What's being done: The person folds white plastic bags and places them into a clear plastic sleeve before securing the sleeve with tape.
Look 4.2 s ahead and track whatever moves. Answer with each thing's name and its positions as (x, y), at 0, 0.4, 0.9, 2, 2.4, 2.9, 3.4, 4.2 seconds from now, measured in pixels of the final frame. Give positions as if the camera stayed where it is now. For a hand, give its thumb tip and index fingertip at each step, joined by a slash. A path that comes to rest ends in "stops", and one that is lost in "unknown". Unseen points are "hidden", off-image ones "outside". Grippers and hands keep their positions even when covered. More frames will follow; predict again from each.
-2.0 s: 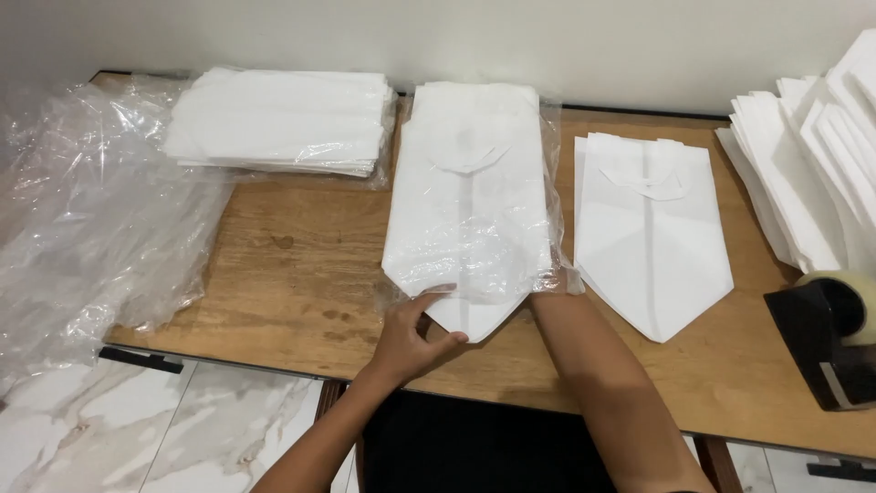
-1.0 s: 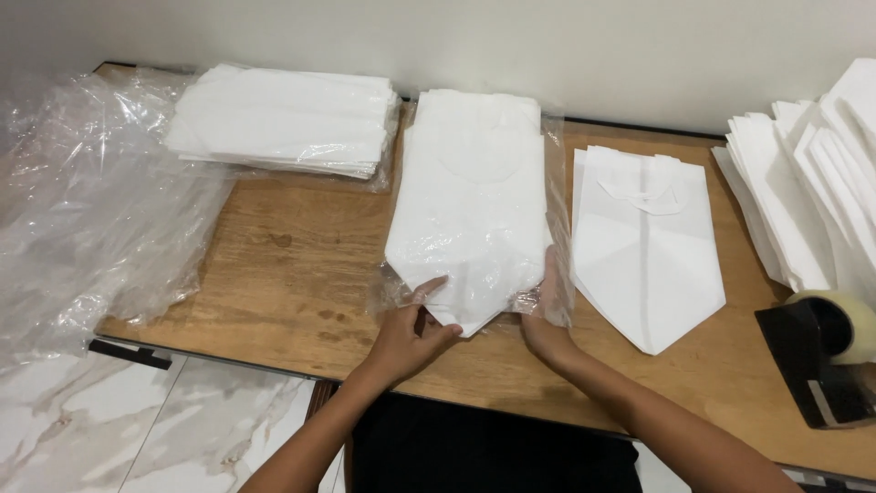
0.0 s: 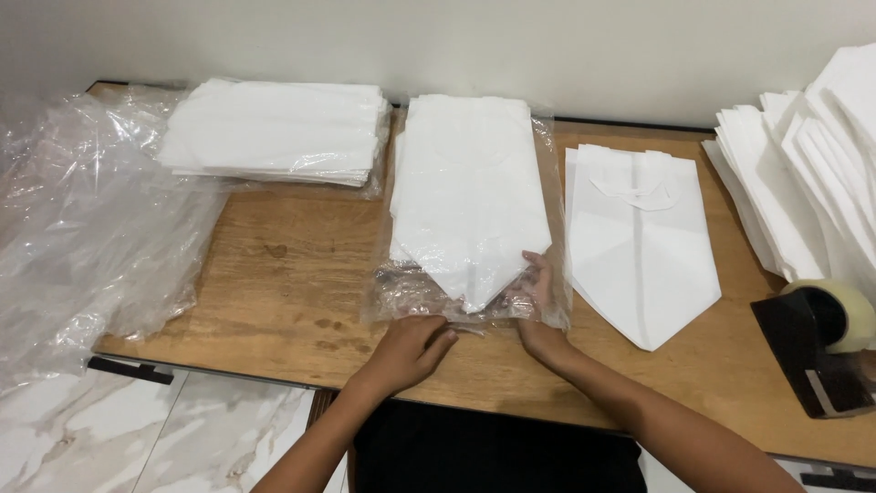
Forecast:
folded white bag: (469, 203) (469, 196) (467, 187) (463, 183) (462, 181) (461, 183) (464, 173) (464, 173)
left hand: (455, 335)/(447, 346) (453, 333)/(444, 341) (455, 333)/(444, 328) (471, 341)/(448, 334) (470, 342)/(447, 341) (455, 347)/(452, 327) (648, 243)/(645, 227) (589, 210)/(569, 188)
right hand: (534, 257)/(531, 255) (486, 284)/(517, 260) (473, 315)/(475, 307) (484, 312)/(476, 265) (484, 314)/(475, 262) (468, 328)/(470, 266) (546, 312)/(571, 310) (667, 212)/(693, 202)

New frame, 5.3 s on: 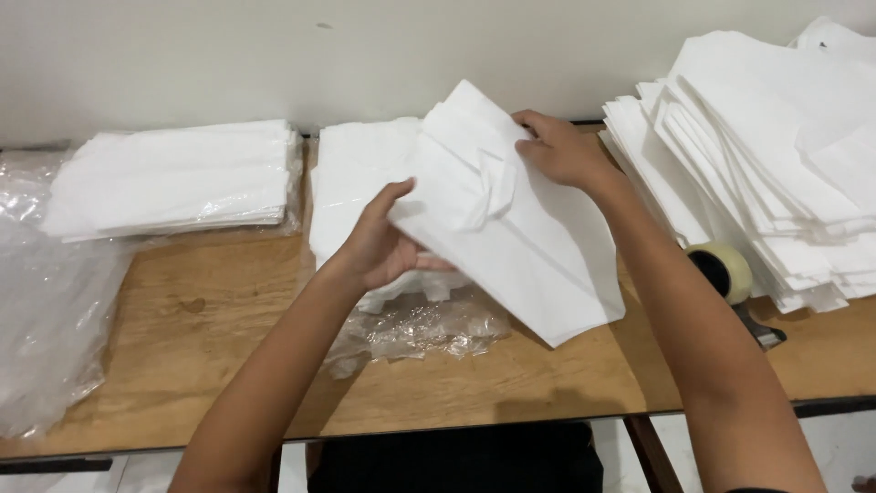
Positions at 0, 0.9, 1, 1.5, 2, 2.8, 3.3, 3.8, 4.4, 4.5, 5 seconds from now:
white bags with handles: (504, 219) (465, 332) (465, 333) (464, 332) (463, 337) (466, 333) stops
left hand: (411, 180)/(433, 193) (374, 371)/(377, 332) (374, 372)/(376, 332) (377, 364)/(379, 328) (375, 376)/(378, 344) (370, 364)/(321, 304) (360, 385)/(355, 324) (369, 365)/(379, 334) (377, 382)/(372, 327) stops
right hand: (521, 143)/(508, 126) (396, 385)/(385, 324) (411, 383)/(401, 320) (531, 283)/(552, 254) (440, 360)/(429, 307) (392, 309)/(377, 276) (412, 396)/(412, 388) (396, 423)/(399, 393) (447, 361)/(452, 315) (478, 341)/(484, 298) (494, 341)/(495, 302)

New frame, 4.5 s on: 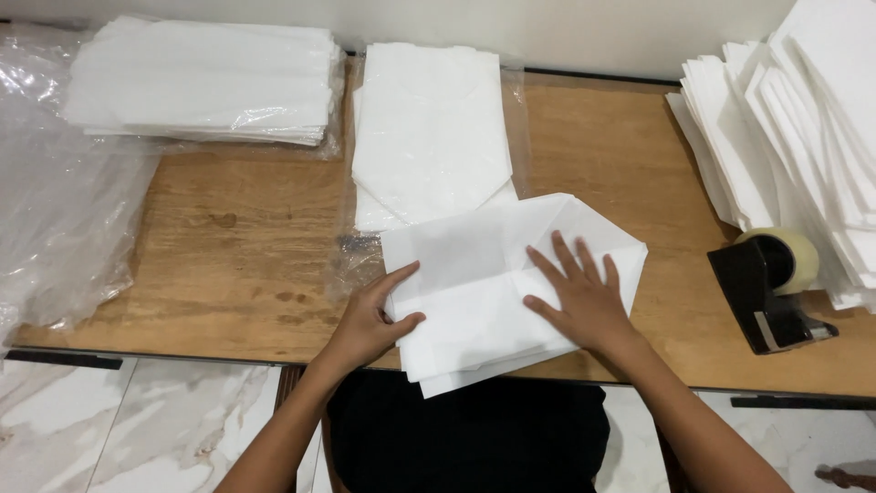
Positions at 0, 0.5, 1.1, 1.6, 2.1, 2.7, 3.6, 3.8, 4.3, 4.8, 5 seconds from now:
white bags with handles: (509, 286) (515, 287) (511, 289) (511, 287) (512, 286) (511, 304) (506, 305) (505, 306) (510, 300) (507, 232) (492, 220)
left hand: (419, 322)/(417, 265) (417, 322)/(415, 262) (415, 323)/(410, 258) (411, 313)/(412, 255) (408, 301)/(396, 258) (403, 315)/(419, 296) (417, 325)/(425, 297) (411, 319)/(420, 289) (420, 319)/(424, 287) (441, 344)/(431, 310) (435, 374)/(418, 329)
right hand: (523, 297)/(530, 253) (540, 298)/(544, 260) (598, 287)/(613, 254) (502, 339)/(492, 292) (573, 325)/(567, 266) (525, 346)/(533, 319) (567, 288)/(576, 251) (573, 279)/(603, 239) (571, 312)/(550, 268) (547, 311)/(505, 282) (503, 297)/(499, 254)

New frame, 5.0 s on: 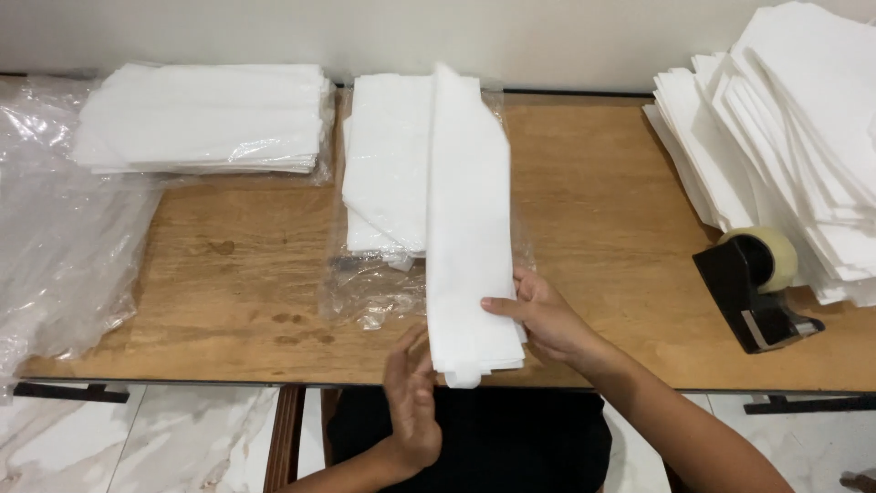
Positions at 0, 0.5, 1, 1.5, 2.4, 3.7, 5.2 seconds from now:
white bags with handles: (471, 233) (415, 302) (454, 278) (470, 317) stops
left hand: (419, 382)/(401, 339) (344, 257)/(322, 241) (316, 280)/(268, 239) (429, 344)/(426, 345) (437, 353)/(431, 307) (434, 354)/(410, 304) (501, 353)/(488, 293)
right hand: (484, 305)/(481, 265) (533, 339)/(497, 305) (562, 319)/(524, 292) (546, 349)/(530, 328) (492, 326)/(503, 279) (534, 295)/(583, 259) (487, 332)/(487, 284)

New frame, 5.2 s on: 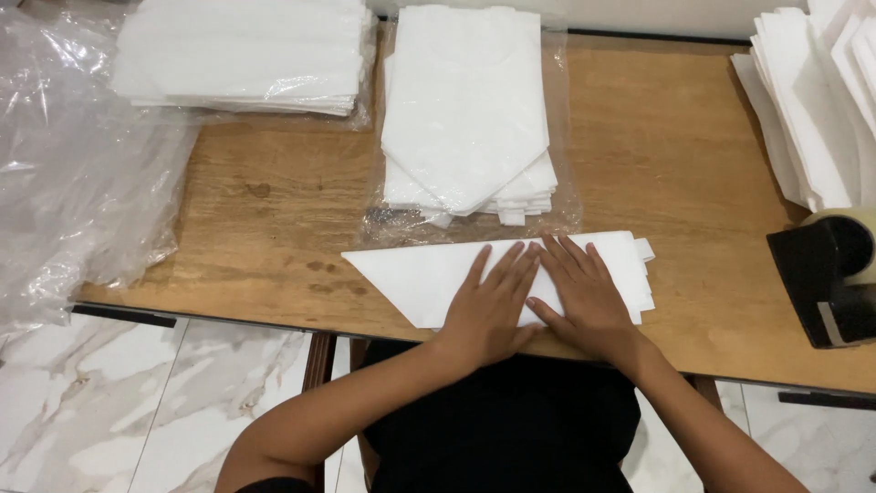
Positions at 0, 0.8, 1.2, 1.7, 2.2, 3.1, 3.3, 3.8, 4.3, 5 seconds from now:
white bags with handles: (509, 282) (507, 284) (511, 284) (513, 282) (512, 278) (512, 265) (516, 248) (514, 256) (519, 264) (513, 255)
left hand: (539, 323)/(530, 260) (463, 336)/(390, 273) (470, 336)/(481, 292) (462, 269)/(489, 269) (469, 279)/(486, 263) (477, 255)/(489, 228) (481, 246)/(509, 227) (485, 285)/(514, 259) (459, 262)/(420, 226) (502, 278)/(527, 233)
right hand: (526, 300)/(530, 249) (527, 321)/(535, 249) (553, 334)/(542, 273) (553, 255)/(558, 244) (525, 267)/(523, 254) (551, 275)/(546, 245) (557, 286)/(548, 217) (542, 297)/(585, 225) (549, 280)/(595, 235) (536, 277)/(553, 205)

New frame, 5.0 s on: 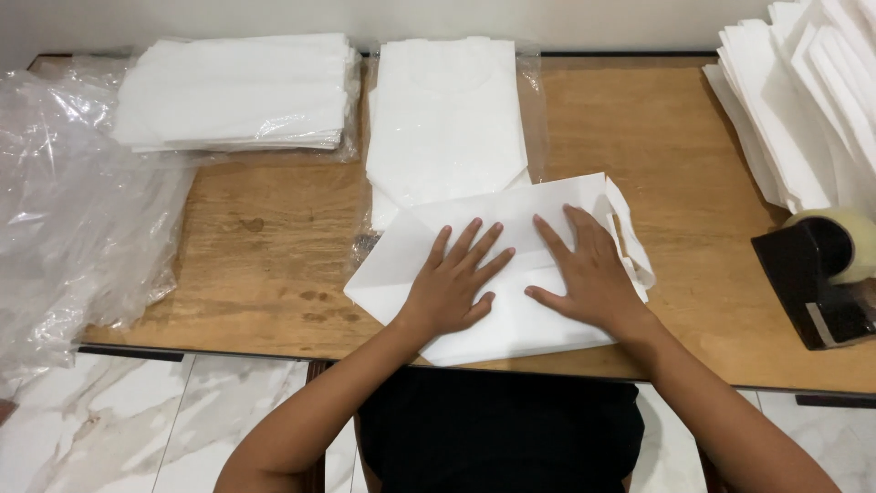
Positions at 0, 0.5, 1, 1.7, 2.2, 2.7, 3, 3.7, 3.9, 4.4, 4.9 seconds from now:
left hand: (491, 296)/(513, 251) (407, 264)/(350, 224) (502, 327)/(482, 249) (501, 323)/(479, 249) (499, 322)/(478, 248) (499, 321)/(478, 247) (499, 321)/(478, 247) (500, 323)/(477, 247) (493, 320)/(460, 245) (504, 324)/(515, 268) (419, 330)/(386, 281)
right hand: (525, 293)/(537, 222) (523, 304)/(507, 246) (497, 251)/(508, 243) (483, 248)/(475, 213) (488, 215)/(511, 178) (487, 212)/(508, 175) (487, 223)/(505, 206) (489, 265)/(484, 230) (515, 290)/(520, 237) (534, 303)/(536, 252) (533, 303)/(534, 255)

